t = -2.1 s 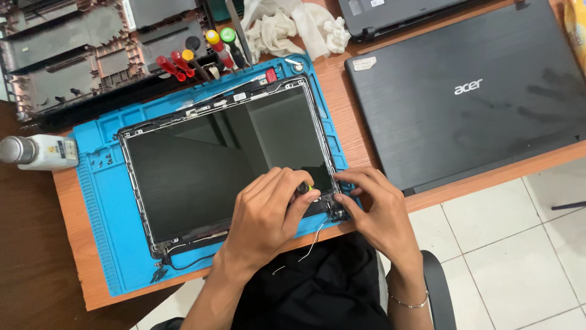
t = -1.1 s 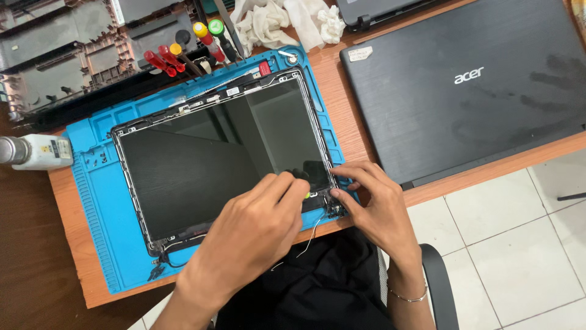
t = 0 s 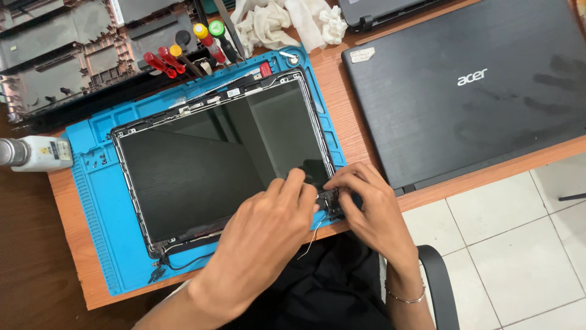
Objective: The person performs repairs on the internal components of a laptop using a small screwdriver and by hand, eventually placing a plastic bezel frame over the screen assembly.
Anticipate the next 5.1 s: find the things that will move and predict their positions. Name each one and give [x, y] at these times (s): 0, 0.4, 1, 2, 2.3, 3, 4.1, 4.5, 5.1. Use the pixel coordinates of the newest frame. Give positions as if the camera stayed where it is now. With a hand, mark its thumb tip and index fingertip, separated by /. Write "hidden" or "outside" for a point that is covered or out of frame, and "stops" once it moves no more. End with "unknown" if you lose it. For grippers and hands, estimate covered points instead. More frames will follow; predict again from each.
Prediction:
left hand: [292, 214]/[294, 205] [309, 211]/[294, 208] [295, 211]/[295, 208] [284, 212]/[289, 206] [312, 207]/[288, 207] [293, 209]/[285, 211] [315, 203]/[288, 206] [329, 204]/[302, 206] [312, 213]/[315, 202]
right hand: [344, 192]/[332, 186] [342, 191]/[332, 184] [342, 190]/[331, 184] [342, 191]/[330, 185] [342, 191]/[331, 184] [342, 191]/[331, 183] [344, 192]/[331, 183] [356, 192]/[337, 184] [355, 193]/[337, 183]

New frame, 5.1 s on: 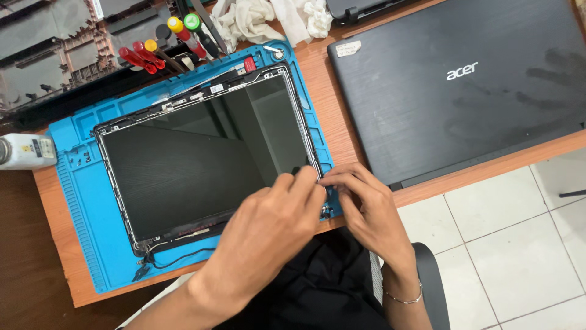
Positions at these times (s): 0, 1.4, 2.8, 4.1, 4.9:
left hand: [296, 212]/[299, 201] [298, 207]/[298, 201] [302, 215]/[299, 207] [301, 206]/[295, 205] [306, 213]/[302, 213]

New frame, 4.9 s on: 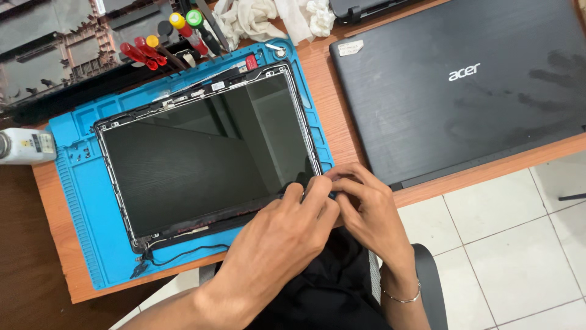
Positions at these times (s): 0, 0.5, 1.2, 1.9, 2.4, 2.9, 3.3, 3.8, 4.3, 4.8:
left hand: [307, 212]/[303, 212] [301, 206]/[287, 214] [300, 210]/[298, 209] [313, 215]/[307, 210] [315, 211]/[306, 207] [318, 208]/[304, 212] [303, 209]/[292, 205] [308, 208]/[303, 199] stops

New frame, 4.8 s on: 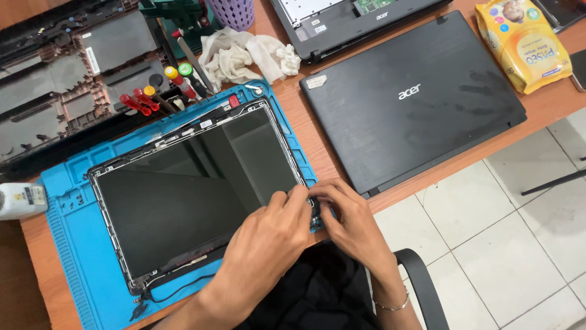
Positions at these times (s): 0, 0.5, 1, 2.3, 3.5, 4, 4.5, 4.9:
lime green screwdriver with black cap: hidden hidden [249, 220] [218, 82] [223, 64] [228, 66] [225, 63] [225, 63]
left hand: [289, 224]/[289, 214] [295, 225]/[290, 219] [238, 229]/[227, 234] [207, 83]/[198, 62] [216, 47]/[203, 29] [220, 57]/[211, 46] [196, 88]/[182, 57] [103, 210]/[87, 206]
right hand: [322, 204]/[311, 192] [322, 205]/[311, 190] [317, 199]/[306, 187] [264, 134]/[258, 119] [268, 132]/[263, 118] [270, 130]/[264, 115] [273, 135]/[268, 109] [271, 150]/[272, 120]

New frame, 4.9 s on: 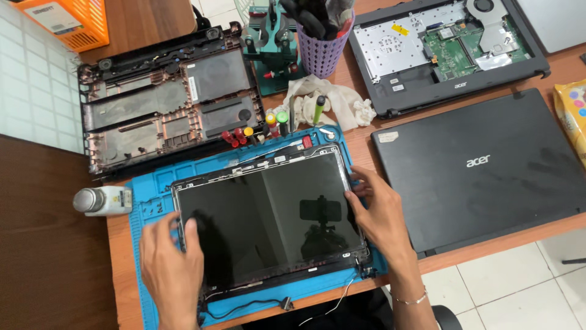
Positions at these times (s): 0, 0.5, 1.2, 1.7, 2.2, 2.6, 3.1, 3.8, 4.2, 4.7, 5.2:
black Acer screen bezel frame: [444, 49] [444, 49] [444, 49] [444, 49] [444, 49] [444, 49] [444, 49] [412, 46] [422, 44] [430, 97] [327, 178]
left hand: [191, 222]/[176, 216] [183, 252]/[179, 243] [184, 255]/[181, 242] [220, 253]/[233, 246] [282, 217]/[288, 220] [324, 154]/[328, 150] [373, 44]/[366, 29] [358, 69]/[339, 47] [363, 62]/[345, 40] [353, 111]/[335, 78] [193, 219]/[179, 204]
right hand: [346, 192]/[352, 166] [347, 205]/[354, 178] [357, 210]/[361, 185] [366, 212]/[362, 194] [387, 193]/[383, 177] [422, 130]/[409, 126] [562, 33]/[565, 18] [535, 38]/[544, 24] [553, 35]/[561, 21] [574, 115]/[583, 112] [467, 201]/[482, 198]

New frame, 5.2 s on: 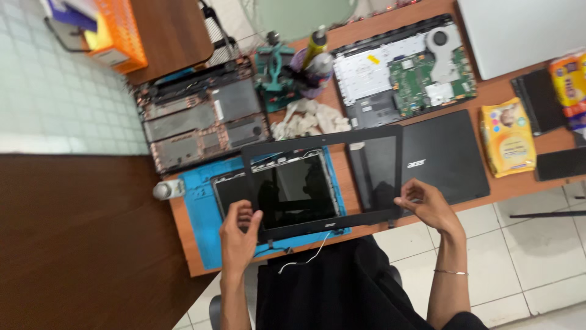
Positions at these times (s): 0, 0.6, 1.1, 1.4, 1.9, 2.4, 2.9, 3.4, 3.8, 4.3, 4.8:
black Acer screen bezel frame: [324, 182] [277, 196] [284, 193] [281, 194] [279, 196] [281, 194] [283, 193] [284, 191] stops
left hand: [259, 213]/[251, 205] [221, 227]/[215, 222] [226, 222]/[221, 217] [230, 226]/[223, 220] [229, 227]/[223, 221] [226, 226]/[222, 221] [228, 224]/[223, 218] [230, 221]/[225, 216] [233, 220]/[227, 216] [237, 222]/[226, 213] [237, 224]/[226, 214]
right hand: [396, 202]/[404, 200] [335, 207]/[342, 204] [337, 207]/[342, 200] [335, 206]/[339, 197] [335, 206]/[339, 197] [337, 206]/[341, 198] [337, 206]/[341, 197] [337, 205]/[342, 196] [336, 205]/[341, 196] [337, 209]/[341, 198] [339, 209]/[343, 199]

